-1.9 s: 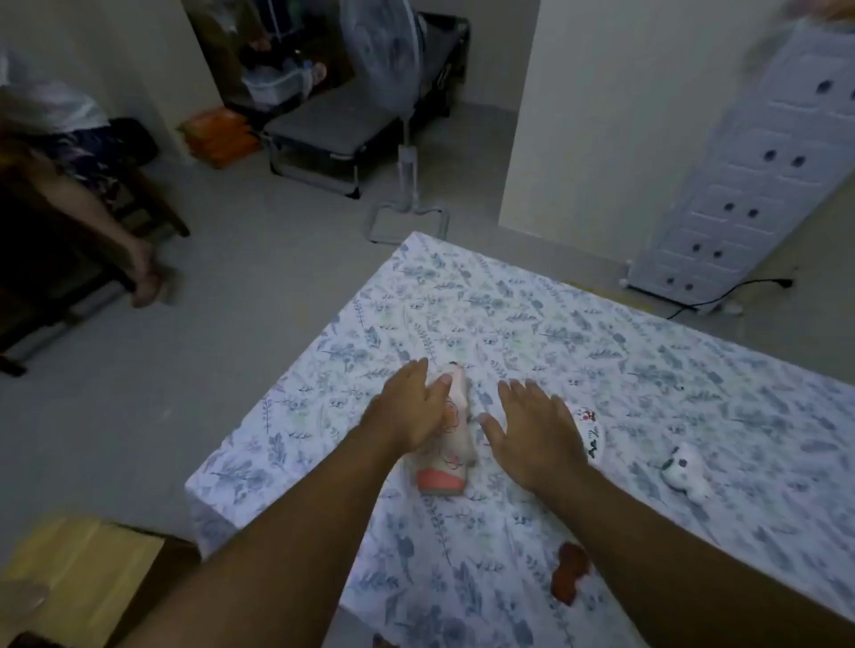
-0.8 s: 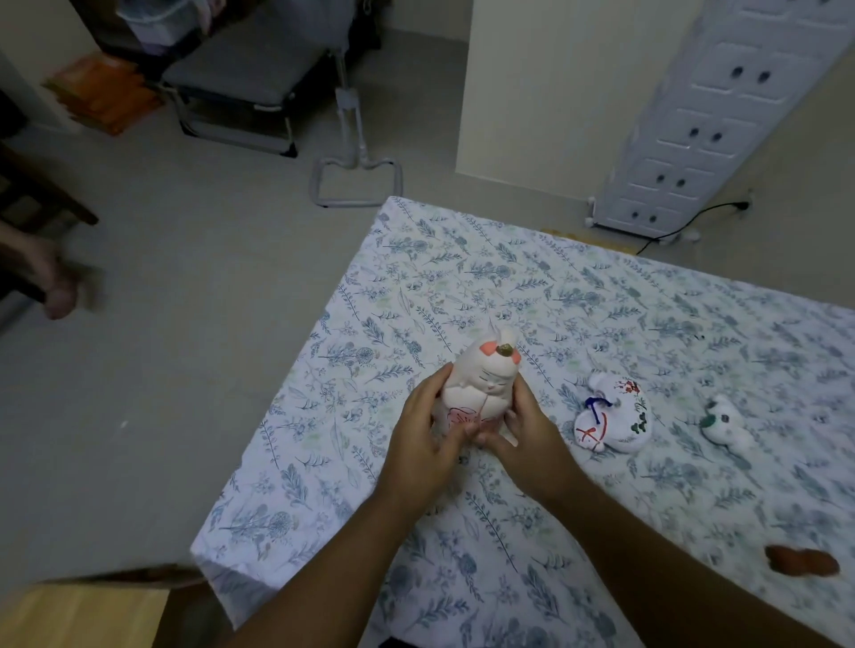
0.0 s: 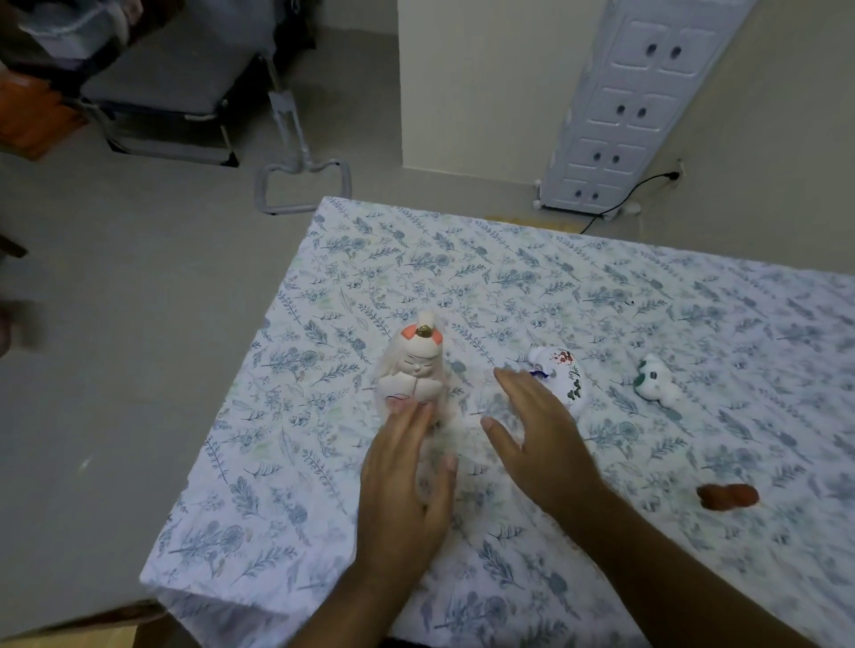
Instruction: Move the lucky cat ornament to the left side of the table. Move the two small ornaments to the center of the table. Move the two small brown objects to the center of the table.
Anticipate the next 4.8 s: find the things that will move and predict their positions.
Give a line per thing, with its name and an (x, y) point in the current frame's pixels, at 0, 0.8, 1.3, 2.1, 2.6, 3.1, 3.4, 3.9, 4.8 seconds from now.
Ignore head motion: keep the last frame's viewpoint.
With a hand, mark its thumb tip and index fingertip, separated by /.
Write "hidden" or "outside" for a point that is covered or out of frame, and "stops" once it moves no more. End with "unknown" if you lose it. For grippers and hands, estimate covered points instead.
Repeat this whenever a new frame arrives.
small white ornament with green spots: (656, 381) (646, 373) (621, 382) stops
small brown wooden figure: (584, 511) (584, 511) (584, 511) (584, 511) (589, 509) (584, 472) (587, 469) (586, 479) (592, 479)
small brown wooden figure: (728, 497) (728, 497) hidden hidden (725, 503) (660, 480) (647, 472) (640, 486) (640, 486)
left hand: (459, 457)/(435, 405) (605, 393)/(559, 347) (584, 387)/(562, 342) (593, 468)/(550, 431) (613, 518)/(595, 493) (597, 488)/(586, 447) (589, 484)/(595, 456) (585, 500)/(600, 479) (437, 425)/(400, 384)
right hand: (492, 417)/(506, 369) (642, 389)/(655, 357) (621, 400)/(620, 358) (670, 443)/(687, 404) (694, 512)/(707, 485) (635, 513)/(643, 456) (624, 502)/(631, 464) (619, 510)/(630, 489) (454, 442)/(472, 366)

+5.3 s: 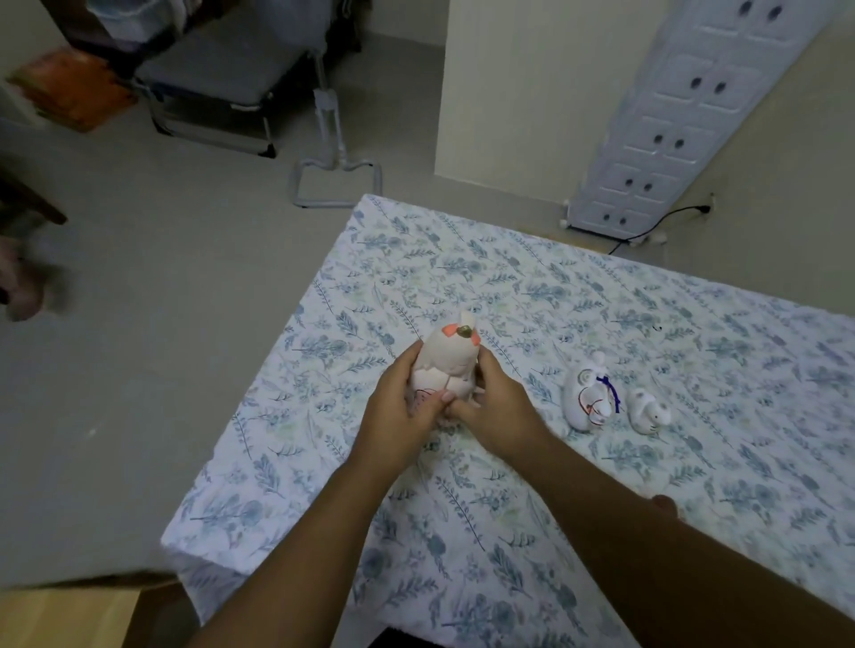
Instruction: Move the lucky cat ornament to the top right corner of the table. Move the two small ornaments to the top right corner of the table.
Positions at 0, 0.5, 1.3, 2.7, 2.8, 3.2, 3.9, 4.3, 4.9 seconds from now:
large cream and orange lucky cat figurine: (446, 367) (618, 342) outside outside stops
white ornament with blue ribbon: (589, 394) (589, 394) (589, 394) (589, 394) (589, 394) (583, 385) (767, 441) outside outside
small white ornament with green spots: (648, 412) (648, 412) (648, 412) (648, 412) (648, 412) (715, 438) (850, 491) outside outside
left hand: (448, 391)/(438, 344) (654, 374)/(627, 305) outside outside (824, 402)/(783, 374) (641, 404)/(590, 367) (819, 466)/(817, 430) outside outside
right hand: (445, 405)/(452, 355) (633, 394)/(667, 331) outside outside (825, 430)/(824, 398) (637, 432)/(642, 378) (840, 497)/outside outside outside

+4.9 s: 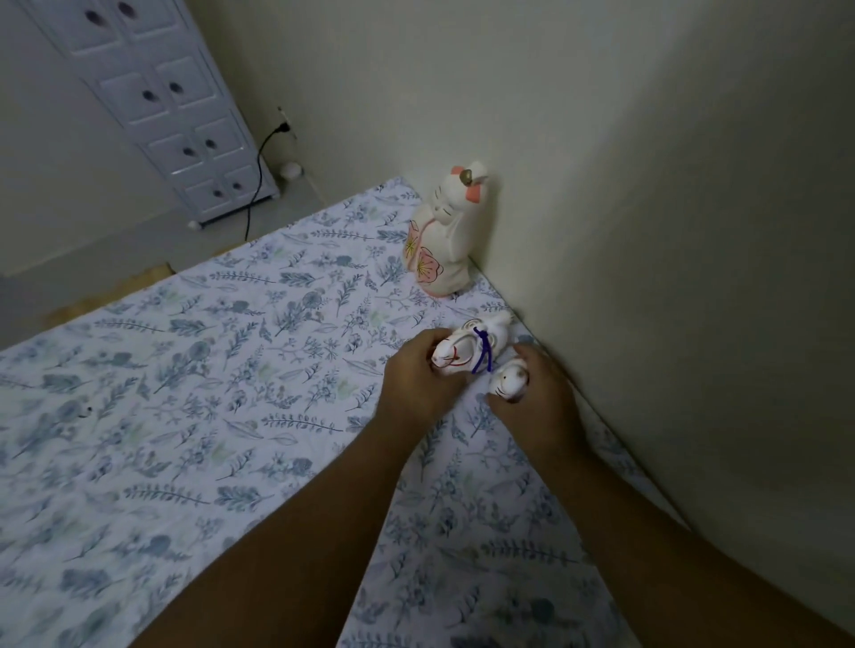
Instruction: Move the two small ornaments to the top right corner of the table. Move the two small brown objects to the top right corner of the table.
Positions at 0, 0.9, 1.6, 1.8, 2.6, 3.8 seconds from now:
small brown wooden figure: outside outside outside outside outside (555, 447)
small brown wooden figure: outside outside outside outside (274, 644) (597, 494)
left hand: (469, 373)/(455, 338) (470, 366)/(459, 328) (172, 601)/(119, 541) outside outside (559, 462)/(565, 434)
right hand: (481, 402)/(511, 359) (476, 409)/(506, 372) (227, 601)/(250, 511) outside outside/(276, 621) (575, 491)/(586, 494)

